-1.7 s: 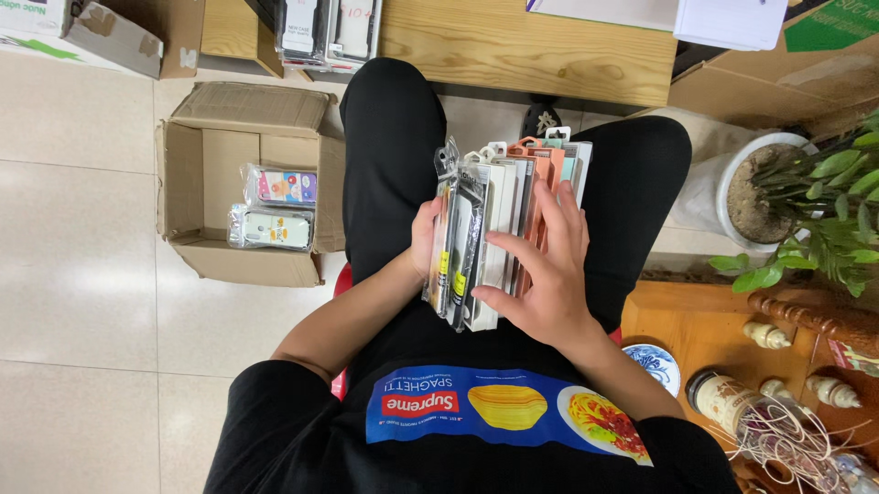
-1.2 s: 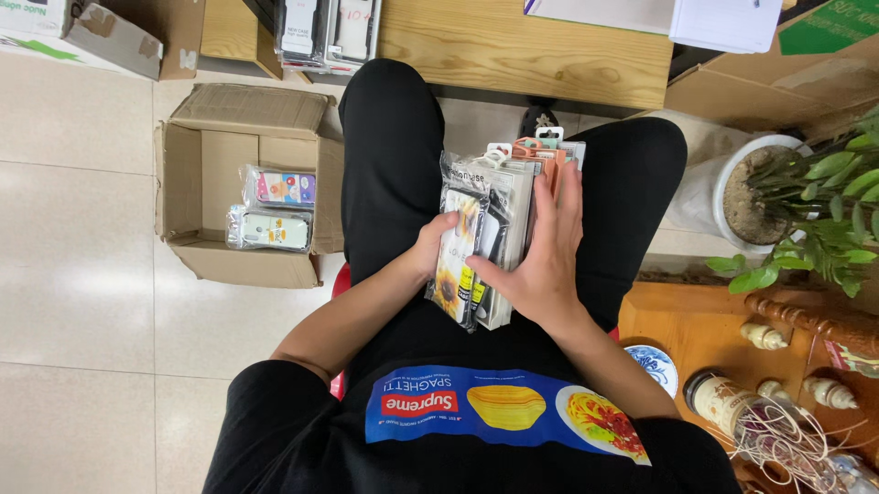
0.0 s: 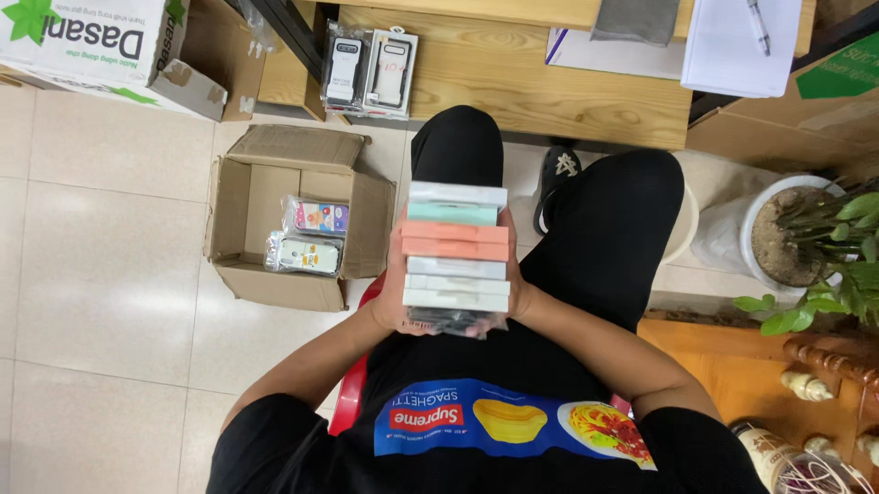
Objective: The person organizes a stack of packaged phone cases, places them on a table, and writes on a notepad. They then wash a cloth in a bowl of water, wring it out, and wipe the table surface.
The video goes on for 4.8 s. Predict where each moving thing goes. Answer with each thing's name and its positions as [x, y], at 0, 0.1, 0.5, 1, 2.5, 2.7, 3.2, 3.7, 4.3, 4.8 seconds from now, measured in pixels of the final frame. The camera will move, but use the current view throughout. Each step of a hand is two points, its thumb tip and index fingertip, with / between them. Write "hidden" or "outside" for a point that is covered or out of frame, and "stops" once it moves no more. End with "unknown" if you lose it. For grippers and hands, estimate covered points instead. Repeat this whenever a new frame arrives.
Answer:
stack of packaged phone cases: [457, 257] [464, 250] [459, 266] [471, 267] [544, 276] [540, 277] [548, 284] [544, 282] [547, 284] [536, 278]
thin yellow rubber band: hidden hidden hidden hidden [516, 166] [522, 170] [535, 180] [549, 189] [537, 192] [532, 181]
left hand: [484, 258]/[431, 250] [457, 349]/[411, 222] [465, 272]/[409, 206] [368, 17]/[361, 8] [493, 192]/[514, 179] [509, 198]/[533, 193] [512, 206]/[541, 202] [520, 193]/[530, 187] [531, 203]/[531, 194] [513, 187]/[504, 182]
right hand: [451, 343]/[506, 226] [453, 343]/[509, 217] [474, 276]/[487, 213] [495, 263]/[485, 212] [645, 237]/[582, 210] [573, 199]/[552, 219] [540, 205]/[533, 195] [555, 199]/[554, 189] [554, 196]/[550, 191] [567, 200]/[568, 202]

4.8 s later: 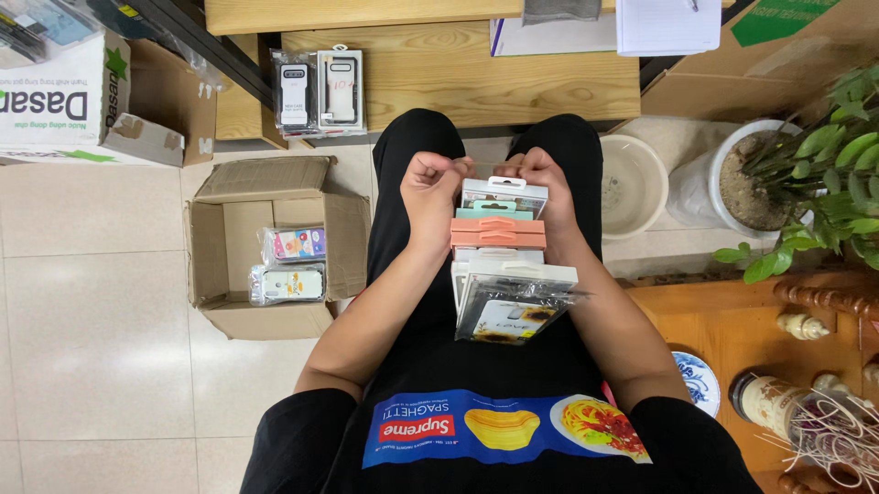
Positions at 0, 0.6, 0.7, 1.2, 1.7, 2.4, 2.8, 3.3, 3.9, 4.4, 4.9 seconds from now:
stack of packaged phone cases: [505, 261] [505, 261] [505, 261] [505, 261] [505, 261] [505, 261] [499, 261] [506, 283] stops
thin yellow rubber band: [481, 163] [496, 164] [496, 168] [478, 169] [495, 168] [542, 216] [433, 260] [552, 299] [554, 297] [500, 348] [512, 358]
left hand: [463, 173]/[453, 169] [463, 184]/[461, 145] [464, 189]/[462, 147] [415, 146]/[408, 140] [432, 134]/[453, 180] [425, 175]/[443, 215] [403, 238]/[422, 260] [402, 269]/[424, 282] [440, 295]/[443, 290] [430, 370]/[441, 310] [457, 391]/[437, 311]
right hand: [519, 176]/[520, 179] [535, 165]/[535, 173] [539, 166]/[536, 177] [530, 184]/[544, 185] [548, 186]/[543, 171] [623, 207]/[575, 242] [640, 274]/[574, 293] [660, 303]/[567, 307] [558, 348]/[623, 323] [573, 333]/[603, 367] [574, 330]/[592, 349]

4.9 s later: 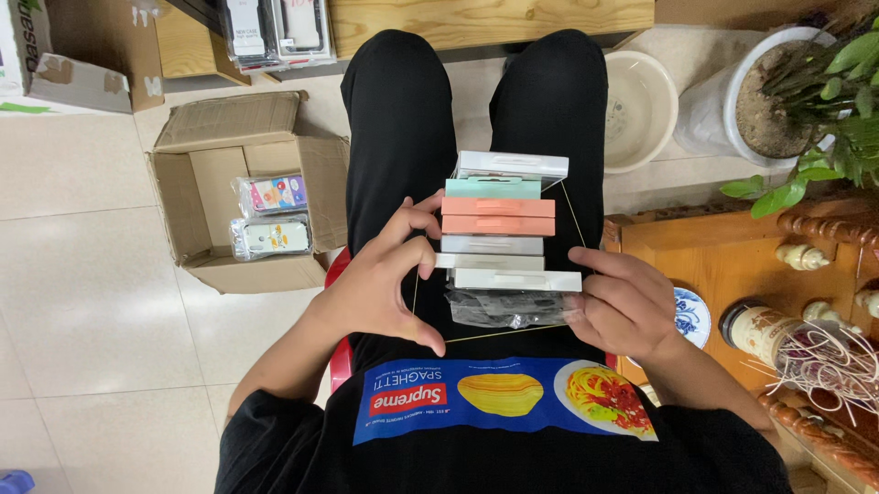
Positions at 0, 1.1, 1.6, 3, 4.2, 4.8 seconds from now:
stack of packaged phone cases: [503, 243] [495, 194] [407, 198] outside outside outside
left hand: [445, 370]/[420, 284] [490, 281]/[432, 158] [398, 249]/[327, 157] outside outside outside
right hand: [570, 299]/[588, 316] [499, 285]/[539, 167] [421, 228]/[399, 153] outside outside outside

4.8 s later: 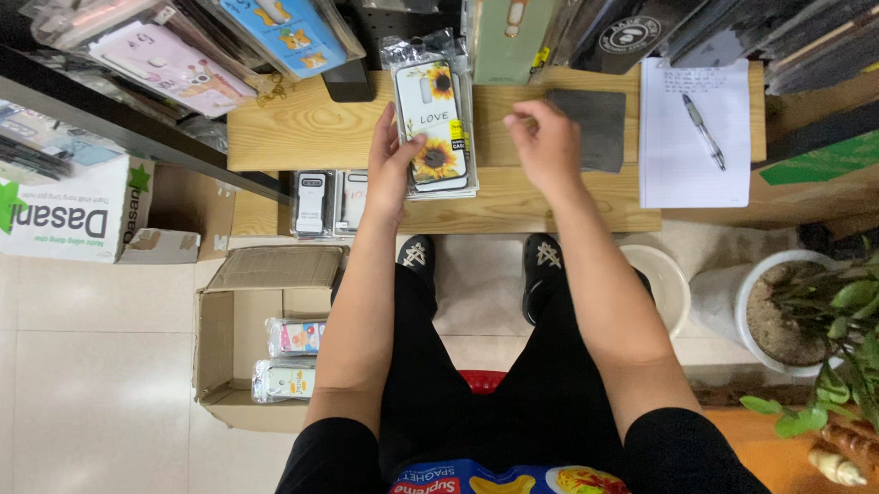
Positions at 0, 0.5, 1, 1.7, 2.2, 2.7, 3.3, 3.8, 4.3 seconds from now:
stack of packaged phone cases: [433, 121] [436, 163] stops
white lined notepad: [695, 133] [695, 133] [691, 130] [680, 291] [562, 310] [595, 358] [588, 357] stops
ballpoint pen: [703, 130] [695, 145] [715, 227] [759, 406] outside [645, 400] [650, 367] [654, 374] [620, 362]
left hand: [423, 146]/[391, 115] [394, 137]/[389, 131] [388, 161]/[404, 172] [517, 365]/[528, 335] [545, 407]/[541, 359] [575, 420]/[576, 370] [571, 417]/[574, 370] [563, 415]/[567, 373] [559, 367]/[563, 345]
right hand: [514, 123]/[520, 115] [706, 170]/[710, 149] [706, 204]/[683, 221] [709, 395]/[736, 410] outside/[715, 485] [631, 405]/[637, 393] [632, 391]/[624, 373] [653, 364]/[629, 346] [586, 350]/[587, 342]

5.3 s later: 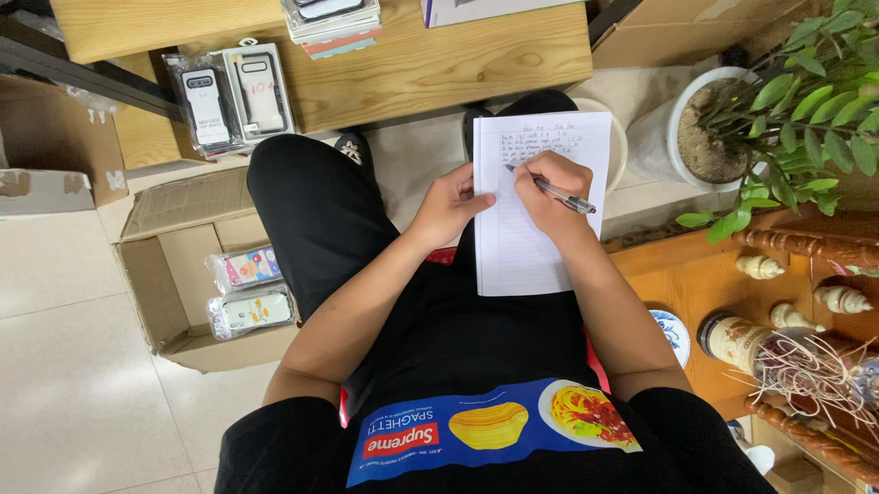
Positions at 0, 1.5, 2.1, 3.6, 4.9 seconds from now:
ballpoint pen: [552, 189] [570, 187] [564, 190] [572, 189] [583, 187]
right hand: [524, 166]/[528, 190] [538, 167]/[543, 189] [532, 167]/[538, 190] [546, 168]/[546, 189] [557, 166]/[558, 187]

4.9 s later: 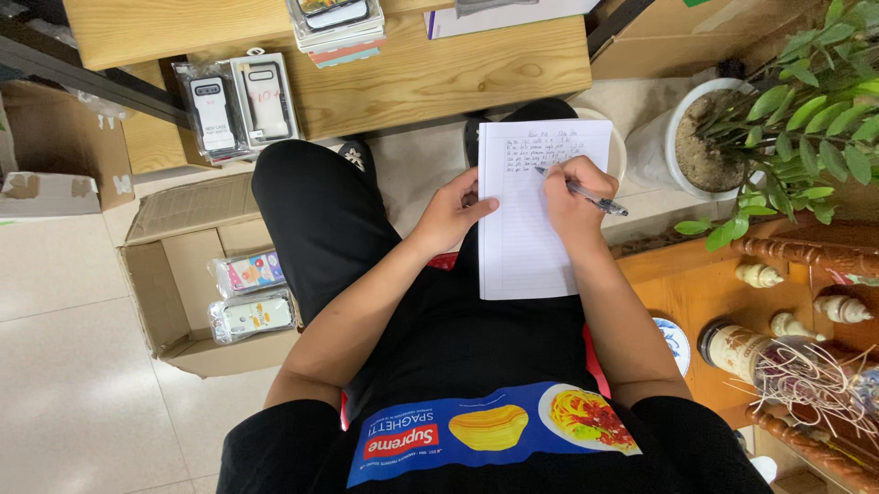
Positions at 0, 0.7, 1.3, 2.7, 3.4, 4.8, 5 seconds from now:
ballpoint pen: [582, 192] [581, 191] [581, 191] [592, 190] [592, 189] [600, 189] [600, 189]
right hand: [557, 171]/[558, 192] [554, 171]/[559, 194] [558, 171]/[563, 194] [565, 171]/[565, 191] [567, 169]/[569, 191] [575, 171]/[575, 190] [575, 171]/[575, 190]

